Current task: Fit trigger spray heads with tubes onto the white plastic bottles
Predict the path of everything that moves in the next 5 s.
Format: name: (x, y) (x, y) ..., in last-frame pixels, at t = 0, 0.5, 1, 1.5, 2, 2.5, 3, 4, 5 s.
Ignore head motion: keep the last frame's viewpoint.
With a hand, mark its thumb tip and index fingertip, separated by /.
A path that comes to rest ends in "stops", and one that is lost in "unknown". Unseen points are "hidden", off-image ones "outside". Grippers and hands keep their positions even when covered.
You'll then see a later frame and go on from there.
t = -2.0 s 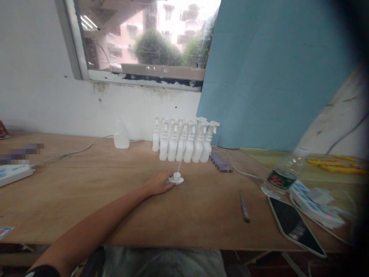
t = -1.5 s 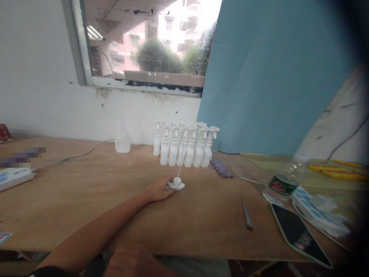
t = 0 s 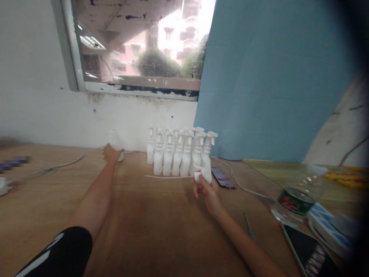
white trigger spray head: (204, 175) (222, 168) (227, 170) (228, 170) (218, 169) (193, 186) (191, 188) stops
white plastic bottle: (115, 147) (141, 168) (143, 175) (144, 177) (146, 183) (158, 196) stops
thin white dip tube: (169, 177) (185, 168) (190, 167) (192, 170) (190, 173) hidden hidden hidden hidden
left hand: (125, 148)/(110, 143) (136, 178)/(136, 159) (136, 187)/(140, 165) (135, 189)/(140, 166) (137, 195)/(144, 171) (148, 207)/(159, 185) (153, 212)/(158, 180) (153, 209)/(159, 181) (153, 207)/(158, 182)
right hand: (200, 176)/(197, 174) (220, 169)/(214, 169) (227, 169)/(225, 169) (227, 169)/(224, 170) (214, 170)/(211, 172) (188, 192)/(187, 184) (184, 197)/(184, 184) (184, 190)/(185, 185) (184, 192)/(186, 188)

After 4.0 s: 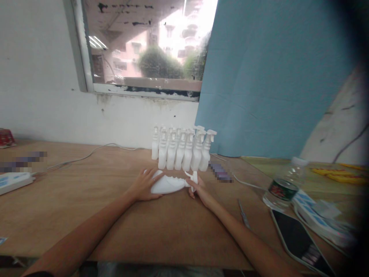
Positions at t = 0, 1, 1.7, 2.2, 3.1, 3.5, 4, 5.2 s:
white trigger spray head: (193, 178) (196, 179) (193, 180) (191, 180) (182, 185) (181, 188) (182, 189) (179, 155)
white plastic bottle: (167, 184) (171, 186) (168, 186) (166, 186) (146, 187) (145, 187) (144, 187) (154, 163)
left hand: (161, 196)/(165, 172) (160, 194)/(165, 173) (159, 194)/(165, 174) (157, 194)/(163, 173) (168, 196)/(172, 173) (166, 194)/(174, 175) (164, 195)/(170, 180) (144, 169)/(143, 163)
right hand: (187, 179)/(188, 176) (187, 181)/(189, 178) (187, 180)/(188, 179) (185, 181)/(188, 178) (174, 190)/(179, 181) (174, 194)/(178, 181) (174, 196)/(179, 183) (190, 178)/(193, 167)

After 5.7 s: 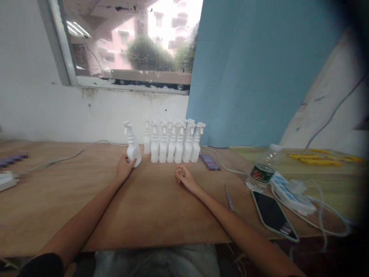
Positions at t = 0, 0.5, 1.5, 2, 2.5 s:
white trigger spray head: (128, 127) (145, 126) stops
white plastic bottle: (133, 152) (146, 147) stops
left hand: (136, 159)/(130, 157) (150, 158)/(143, 155) (153, 164)/(154, 163) (177, 181)/(177, 177) (177, 179)/(176, 178)
right hand: (176, 174)/(177, 169) (177, 170)/(177, 176) (186, 164)/(188, 174) (181, 173)/(180, 171) (178, 178)/(179, 174)

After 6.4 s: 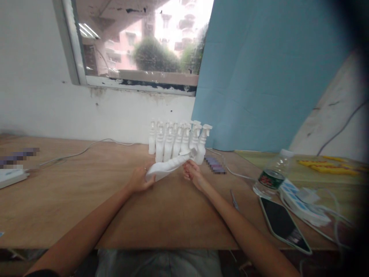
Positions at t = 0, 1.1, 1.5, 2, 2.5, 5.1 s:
white trigger spray head: (193, 153) (192, 161) (191, 160) (188, 159) (190, 160) (202, 164)
white plastic bottle: (164, 167) (167, 175) (166, 173) (167, 174) (166, 175) (115, 144)
left hand: (155, 176)/(155, 164) (161, 187)/(163, 163) (162, 186)/(161, 162) (162, 187)/(161, 163) (162, 187)/(163, 164) (120, 151)/(110, 148)
right hand: (186, 166)/(185, 163) (186, 164)/(189, 166) (187, 164)/(187, 161) (189, 164)/(187, 160) (188, 166)/(189, 160) (204, 162)/(208, 169)

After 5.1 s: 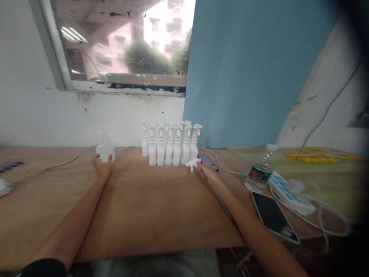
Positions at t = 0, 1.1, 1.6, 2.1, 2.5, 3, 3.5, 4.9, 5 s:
white trigger spray head: (194, 163) (192, 161) (163, 185) (154, 176) (149, 175) (151, 178) (151, 179) (149, 178) (151, 175)
thin white dip tube: (219, 199) (211, 202) (198, 202) stops
metal tweezers: (226, 199) (226, 199) (226, 199) (229, 203) (182, 152) (167, 174) (168, 182) (159, 188) (162, 182)
left hand: (112, 155)/(101, 153) (162, 179)/(162, 179) (165, 177)/(167, 178) (153, 166)/(155, 172) (149, 163)/(150, 172) (152, 166)/(152, 175) (155, 169)/(154, 173) (150, 165)/(152, 175) (151, 165)/(153, 173)
right hand: (196, 161)/(201, 168) (195, 161)/(196, 162) (167, 179)/(167, 185) (223, 192)/(222, 186) (182, 156)/(180, 149) (165, 172)/(161, 172) (163, 181)/(158, 183) (157, 184)/(149, 182) (160, 180)/(154, 178)

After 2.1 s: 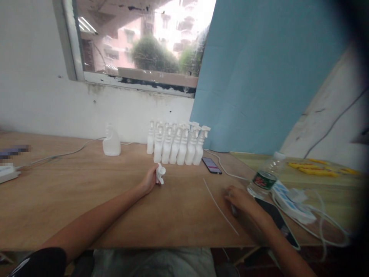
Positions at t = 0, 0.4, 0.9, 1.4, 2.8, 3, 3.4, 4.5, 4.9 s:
white trigger spray head: (160, 173) (155, 172) (157, 175) (157, 176) (155, 175) (157, 172) (159, 177) (159, 187) (171, 186)
metal tweezers: (232, 206) (195, 152) (178, 173) (177, 180) (169, 186) (173, 180) (190, 165) stops
left hand: (160, 164)/(161, 170) (156, 160)/(156, 169) (159, 163)/(157, 172) (162, 167)/(160, 171) (157, 162)/(158, 172) (158, 163)/(159, 170) (162, 170)/(160, 168) (165, 179)/(163, 181) (176, 177)/(174, 178)
right hand: (226, 195)/(225, 190) (192, 157)/(189, 150) (172, 171)/(168, 171) (170, 179)/(164, 181) (163, 182)/(156, 179) (167, 178)/(161, 175) (183, 164)/(183, 177) (185, 165)/(186, 172) (186, 164)/(188, 170)

